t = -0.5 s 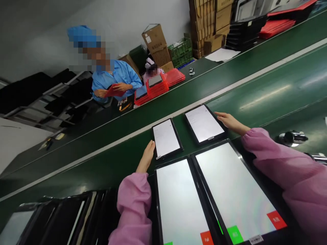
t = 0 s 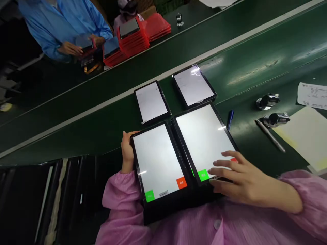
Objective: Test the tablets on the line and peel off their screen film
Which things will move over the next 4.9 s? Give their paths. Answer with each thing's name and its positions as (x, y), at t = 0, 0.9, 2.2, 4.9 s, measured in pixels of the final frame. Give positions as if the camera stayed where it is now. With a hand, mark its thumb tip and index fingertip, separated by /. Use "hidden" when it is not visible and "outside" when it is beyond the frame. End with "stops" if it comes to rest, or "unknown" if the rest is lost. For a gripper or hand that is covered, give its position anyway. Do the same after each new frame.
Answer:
clear screen film: (207, 141) (194, 102) (205, 129) (205, 145)
left hand: (122, 128)/(140, 133) (169, 105)/(166, 109) (195, 172)/(192, 157) (123, 149)/(128, 141)
right hand: (215, 181)/(210, 181) (253, 159)/(251, 144) (220, 112)/(210, 117) (170, 195)/(177, 198)

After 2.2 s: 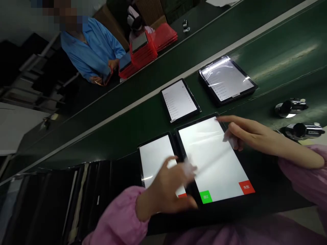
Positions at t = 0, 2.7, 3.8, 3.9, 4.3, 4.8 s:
clear screen film: (207, 146) (209, 161) stops
clear screen film: (159, 162) (170, 176) (139, 119) (140, 119) (145, 142) (161, 175)
left hand: (193, 196)/(193, 176) (128, 161)/(134, 153) (148, 199)/(154, 174) (138, 190)/(142, 170) (135, 200)/(137, 187) (142, 234)/(140, 218)
right hand: (224, 127)/(215, 129) (171, 213)/(178, 217) (131, 116)/(149, 112) (132, 119)/(149, 116) (148, 146)/(149, 142) (207, 226)/(188, 196)

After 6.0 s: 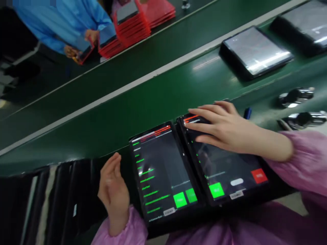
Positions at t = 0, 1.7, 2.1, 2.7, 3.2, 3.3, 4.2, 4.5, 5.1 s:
left hand: (107, 176)/(117, 161) (117, 134)/(144, 135) (118, 133)/(138, 131) (144, 199)/(129, 183) (136, 162)/(136, 149) (141, 148)/(142, 136) (140, 150)/(145, 144) (142, 149)/(146, 143) (146, 151)/(148, 140)
right hand: (198, 137)/(184, 125) (232, 96)/(214, 106) (232, 84)/(213, 102) (243, 196)/(230, 196) (214, 169)/(204, 159) (199, 137)/(191, 125) (198, 129)/(193, 126) (196, 128)/(191, 126) (230, 103)/(219, 97)

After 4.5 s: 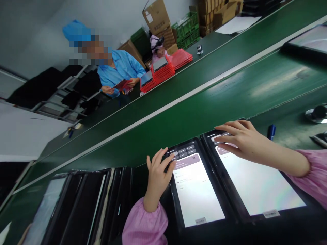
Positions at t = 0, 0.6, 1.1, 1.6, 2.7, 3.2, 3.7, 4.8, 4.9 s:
black tablet: (193, 185) (193, 185) (193, 185) (193, 185) (205, 184) (166, 117) (182, 118) stops
black tablet: (253, 174) (253, 174) (253, 174) (253, 174) hidden hidden (212, 101) (235, 102) (235, 102)
clear screen film: hidden hidden hidden hidden hidden hidden (239, 163) (237, 151) (226, 128)
left hand: (172, 160)/(175, 156) (177, 161)/(178, 153) (190, 160)/(188, 149) (195, 164)/(194, 154) (183, 178)/(183, 177) (154, 121)/(163, 124) (167, 131)/(175, 140) (227, 157)/(219, 160) (206, 129)/(204, 134)
right hand: (219, 142)/(214, 141) (247, 121)/(237, 116) (248, 131)/(235, 115) (247, 130)/(237, 114) unknown

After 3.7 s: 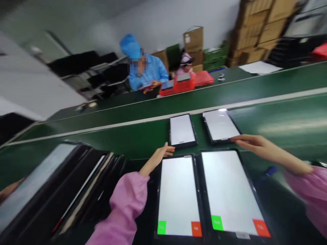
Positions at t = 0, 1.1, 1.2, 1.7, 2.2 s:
black tablet: (221, 125) (242, 133) stops
clear screen film: (231, 192) (232, 179) (227, 153) (227, 158) (225, 144)
left hand: (173, 137)/(176, 148) (221, 181)/(213, 181) (209, 148)/(205, 151) (209, 150)/(204, 152) (203, 145)/(200, 147)
right hand: (236, 142)/(233, 141) (251, 211)/(244, 210) (269, 214)/(267, 207) (274, 243)/(281, 223) outside/(280, 223)

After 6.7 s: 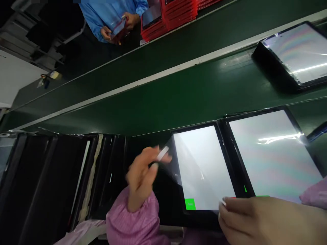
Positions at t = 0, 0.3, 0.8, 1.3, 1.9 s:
clear screen film: (197, 167) (195, 144) (194, 96) (196, 101) (194, 141)
left hand: (160, 163)/(164, 153) (139, 153)/(156, 135) (204, 215)/(174, 172) (201, 227)/(184, 174) (165, 225)/(165, 179)
right hand: outside/(230, 240) (206, 127)/(203, 131) (213, 89)/(219, 89) (223, 105)/(224, 104) (226, 159)/(219, 151)

